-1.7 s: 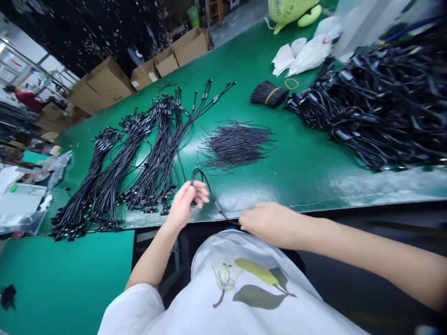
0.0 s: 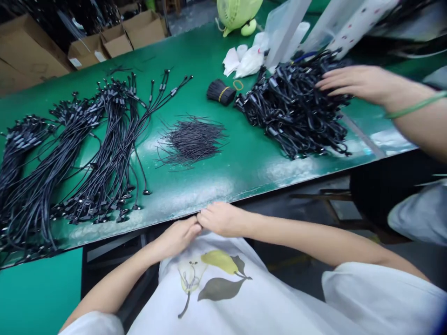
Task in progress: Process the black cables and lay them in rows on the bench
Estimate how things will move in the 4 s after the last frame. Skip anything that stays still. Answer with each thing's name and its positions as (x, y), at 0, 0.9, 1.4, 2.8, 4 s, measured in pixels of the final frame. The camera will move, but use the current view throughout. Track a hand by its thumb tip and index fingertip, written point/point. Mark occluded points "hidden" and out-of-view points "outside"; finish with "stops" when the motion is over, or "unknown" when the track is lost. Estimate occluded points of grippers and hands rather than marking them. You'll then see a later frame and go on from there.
black cable: (199, 221) (196, 225) (195, 218) (179, 181) (184, 167)
left hand: (202, 226)/(198, 235) (198, 229)/(195, 239) (193, 225)/(190, 226) (179, 188)/(186, 180) (188, 176)/(188, 166)
right hand: (204, 228)/(202, 224) (204, 223)/(205, 223) (193, 224)/(203, 230) (188, 194)/(186, 196) (187, 170)/(189, 175)

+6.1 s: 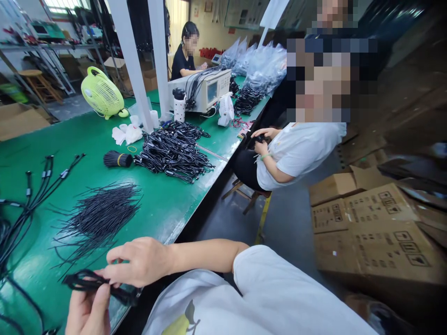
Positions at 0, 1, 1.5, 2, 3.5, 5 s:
black cable: (101, 285) (103, 307) (112, 273) (114, 272) (126, 270) hidden
left hand: (109, 279)/(102, 271) (112, 296)/(106, 290) (134, 279)/(130, 269) (115, 275)/(122, 263) (123, 268)/(144, 260) outside
right hand: (107, 283)/(101, 273) (110, 282)/(115, 282) (125, 273)/(122, 276) (122, 277)/(142, 275) (125, 246)/(115, 243) unknown

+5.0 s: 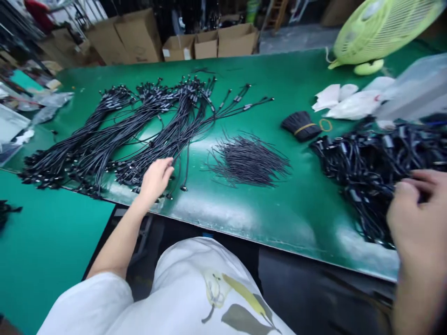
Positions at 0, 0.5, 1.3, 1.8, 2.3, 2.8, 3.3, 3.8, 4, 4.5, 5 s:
black cable: hidden hidden (187, 130) (212, 114) (238, 206) (225, 180) (235, 214) (228, 225) (231, 235) (245, 229) hidden
left hand: (174, 168)/(176, 161) (183, 152)/(180, 146) (143, 168)/(145, 178) (99, 181)/(109, 200) (222, 217)/(227, 228) (202, 182)/(209, 174) (227, 216)/(226, 228) (228, 234)/(227, 237) (237, 254)/(228, 255) (229, 246)/(221, 253) (231, 241)/(224, 252)

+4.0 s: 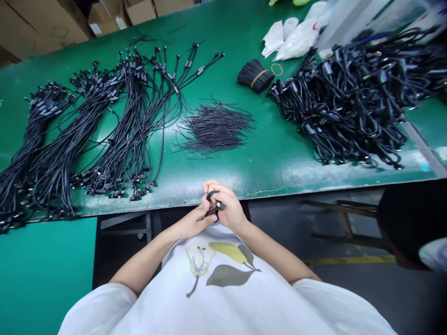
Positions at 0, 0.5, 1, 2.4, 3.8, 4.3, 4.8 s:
black cable: (213, 203) (223, 194) hidden (204, 174) (207, 175) (214, 175) (214, 181)
left hand: (222, 217)/(217, 221) (212, 213)/(209, 222) (214, 209)/(212, 221) (202, 179)/(208, 174) unknown
right hand: (211, 197)/(214, 201) (215, 212)/(205, 205) (213, 214)/(218, 210) (218, 166)/(216, 168) (204, 184)/(205, 183) (212, 175)/(214, 181) (208, 182)/(212, 183)

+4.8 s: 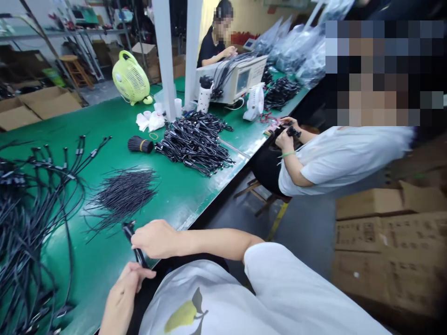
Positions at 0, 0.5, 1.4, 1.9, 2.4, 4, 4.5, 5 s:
black cable: (136, 248) (142, 258) (145, 281) (154, 245) hidden hidden hidden hidden
black cable: hidden hidden hidden hidden hidden hidden (25, 230) (142, 210)
left hand: (125, 266)/(140, 273) (138, 272)/(146, 254) (149, 288)/(155, 280) (138, 271)/(141, 256) (119, 283)/(124, 271) unknown
right hand: (131, 253)/(139, 250) (131, 275)/(142, 271) (153, 276)/(153, 266) (166, 234)/(169, 232) (193, 135)/(186, 145) unknown

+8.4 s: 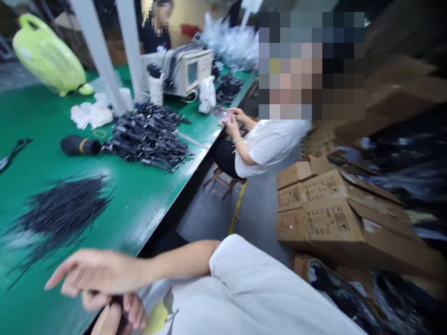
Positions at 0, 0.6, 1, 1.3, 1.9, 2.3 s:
black cable: hidden hidden (111, 298) (79, 285) (61, 285) (57, 289)

